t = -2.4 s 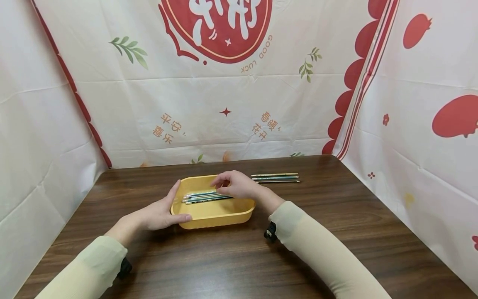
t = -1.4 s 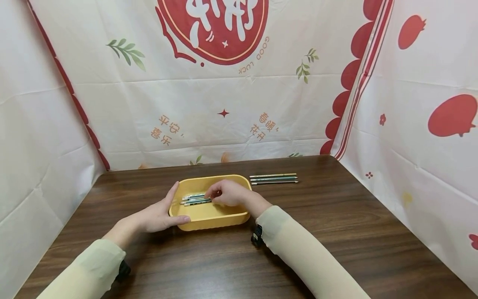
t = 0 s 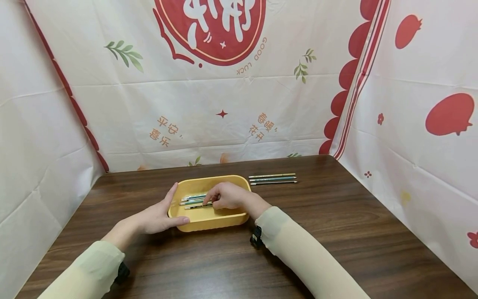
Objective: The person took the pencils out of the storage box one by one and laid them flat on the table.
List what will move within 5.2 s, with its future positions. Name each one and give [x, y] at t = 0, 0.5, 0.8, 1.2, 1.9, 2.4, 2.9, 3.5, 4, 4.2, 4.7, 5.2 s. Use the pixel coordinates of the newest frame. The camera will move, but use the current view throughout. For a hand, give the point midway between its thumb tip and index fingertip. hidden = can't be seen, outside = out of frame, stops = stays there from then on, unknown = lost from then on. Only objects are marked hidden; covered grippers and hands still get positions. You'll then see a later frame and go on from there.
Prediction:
black patterned pencil: [211, 204] [211, 203] [209, 201] [208, 195] [225, 181] [250, 175] [270, 173] [279, 184] stops
right hand: [217, 205] [215, 205] [213, 203] [211, 196] [229, 181] [254, 176] [275, 173] [280, 185] stops

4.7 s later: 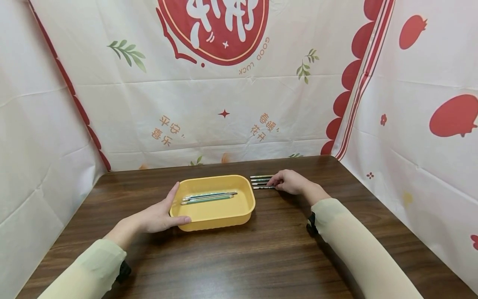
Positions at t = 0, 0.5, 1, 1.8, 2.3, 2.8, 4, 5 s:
right hand: [280, 187] [280, 186] [267, 177] [229, 187] [215, 190] [214, 197] [214, 205] [216, 203]

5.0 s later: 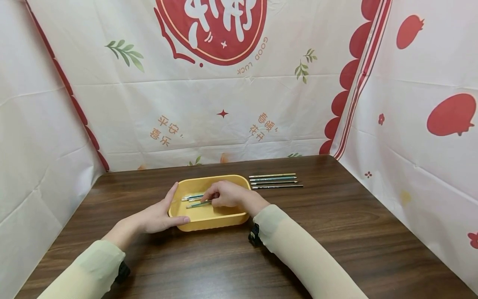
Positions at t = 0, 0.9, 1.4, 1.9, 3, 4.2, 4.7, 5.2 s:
green pencil: [211, 202] [210, 185] [241, 177] [268, 175] [280, 191] stops
right hand: [215, 203] [214, 186] [244, 178] [272, 175] [281, 192] [279, 191] [271, 186] [248, 184]

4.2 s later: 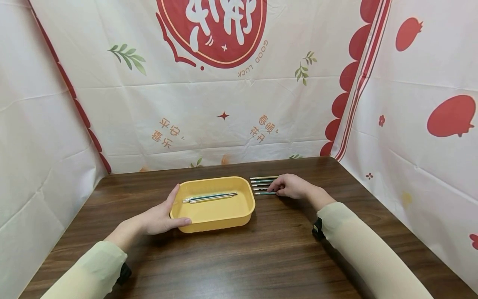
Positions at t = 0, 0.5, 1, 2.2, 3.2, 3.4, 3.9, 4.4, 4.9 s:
right hand: [280, 193] [272, 188] [248, 185] [214, 196] [217, 203] [217, 205] [217, 206] [215, 204] [214, 199]

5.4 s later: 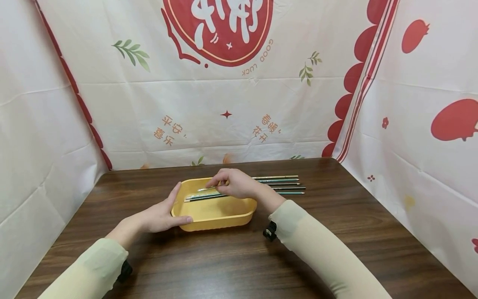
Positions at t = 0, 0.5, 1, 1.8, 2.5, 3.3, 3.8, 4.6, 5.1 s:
yellow pencil: [220, 186] [239, 183] [269, 179] [284, 192] [281, 199] stops
right hand: [219, 188] [240, 185] [269, 179] [284, 194] [280, 199] [279, 198] [278, 195] [252, 186] [230, 189]

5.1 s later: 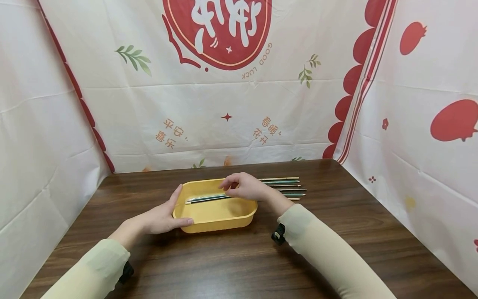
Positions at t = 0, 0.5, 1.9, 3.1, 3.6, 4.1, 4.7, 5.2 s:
dark green pencil: [214, 199] [214, 199] [214, 203] [216, 204] [215, 200] [213, 190] [234, 184] [255, 191]
right hand: [231, 191] [220, 194] [220, 204] [221, 205] [217, 203] [216, 192] [238, 185] [258, 191]

